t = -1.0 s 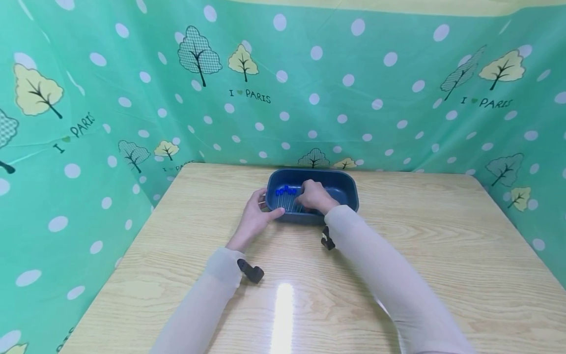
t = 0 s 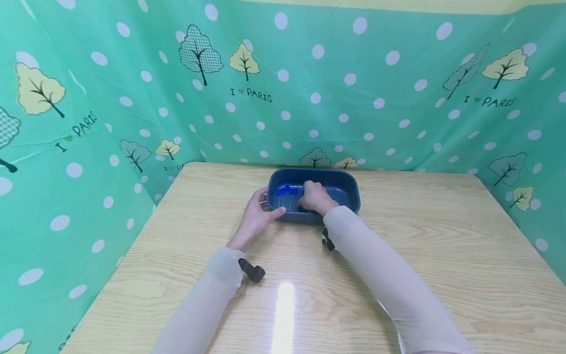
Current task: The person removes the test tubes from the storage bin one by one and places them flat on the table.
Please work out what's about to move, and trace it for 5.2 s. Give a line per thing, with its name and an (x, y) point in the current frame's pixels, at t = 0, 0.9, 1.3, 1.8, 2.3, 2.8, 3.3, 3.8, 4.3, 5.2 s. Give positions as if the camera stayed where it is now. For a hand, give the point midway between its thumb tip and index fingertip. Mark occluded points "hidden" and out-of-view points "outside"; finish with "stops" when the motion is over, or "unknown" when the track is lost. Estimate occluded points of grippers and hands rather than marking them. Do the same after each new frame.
clear test tube with blue cap: (300, 199) (301, 198) (301, 198) (301, 195) (302, 193) (307, 190) (310, 188) (315, 190) (323, 191) (336, 192)
right hand: (298, 200) (297, 197) (297, 196) (296, 191) (294, 188) (300, 184) (303, 183) (309, 186) (319, 187) (332, 190)

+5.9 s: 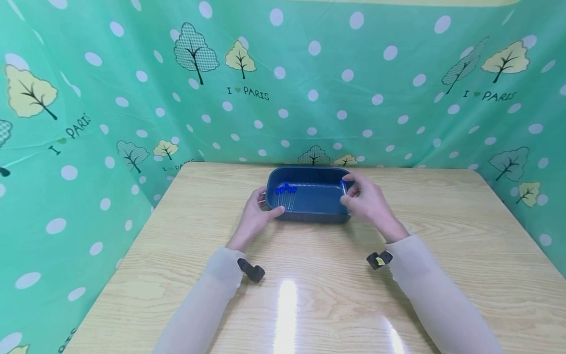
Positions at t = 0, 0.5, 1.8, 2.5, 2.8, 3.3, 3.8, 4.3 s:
clear test tube with blue cap: (345, 192) (352, 192) (366, 191) (366, 195) (366, 197) stops
right hand: (342, 188) (350, 188) (363, 184) (365, 187) (365, 188) (365, 189) (365, 192) (361, 193)

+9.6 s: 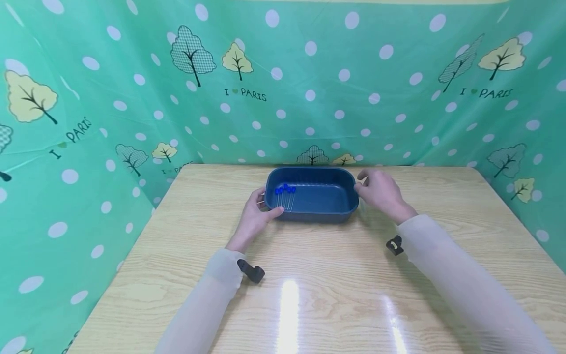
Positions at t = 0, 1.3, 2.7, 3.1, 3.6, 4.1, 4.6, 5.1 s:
right hand: (356, 182) (328, 184) (304, 188) (301, 189) (298, 190) (293, 189) (290, 189) (288, 191)

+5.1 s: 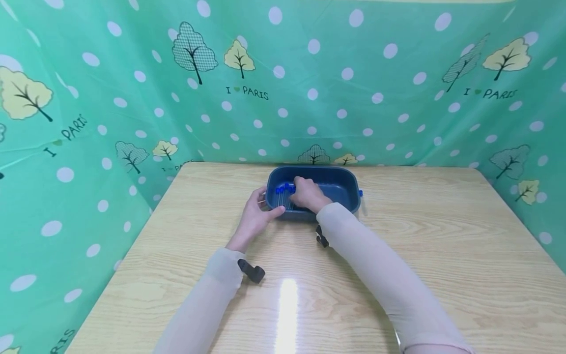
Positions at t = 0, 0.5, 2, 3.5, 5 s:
clear test tube with blue cap: (293, 199) (293, 198) (294, 197) (299, 193) (312, 190)
right hand: (290, 191) (291, 192) (291, 193) (291, 187) (305, 187)

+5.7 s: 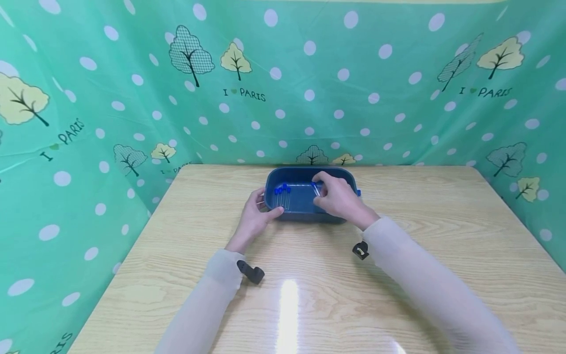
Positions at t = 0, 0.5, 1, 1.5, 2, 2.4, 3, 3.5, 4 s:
clear test tube with blue cap: (317, 193) (324, 193) (330, 193) (337, 194) (343, 191) (349, 190) (359, 188) (369, 187) (373, 189)
right hand: (312, 190) (318, 190) (325, 190) (332, 191) (339, 189) (345, 187) (355, 185) (364, 184) (369, 185)

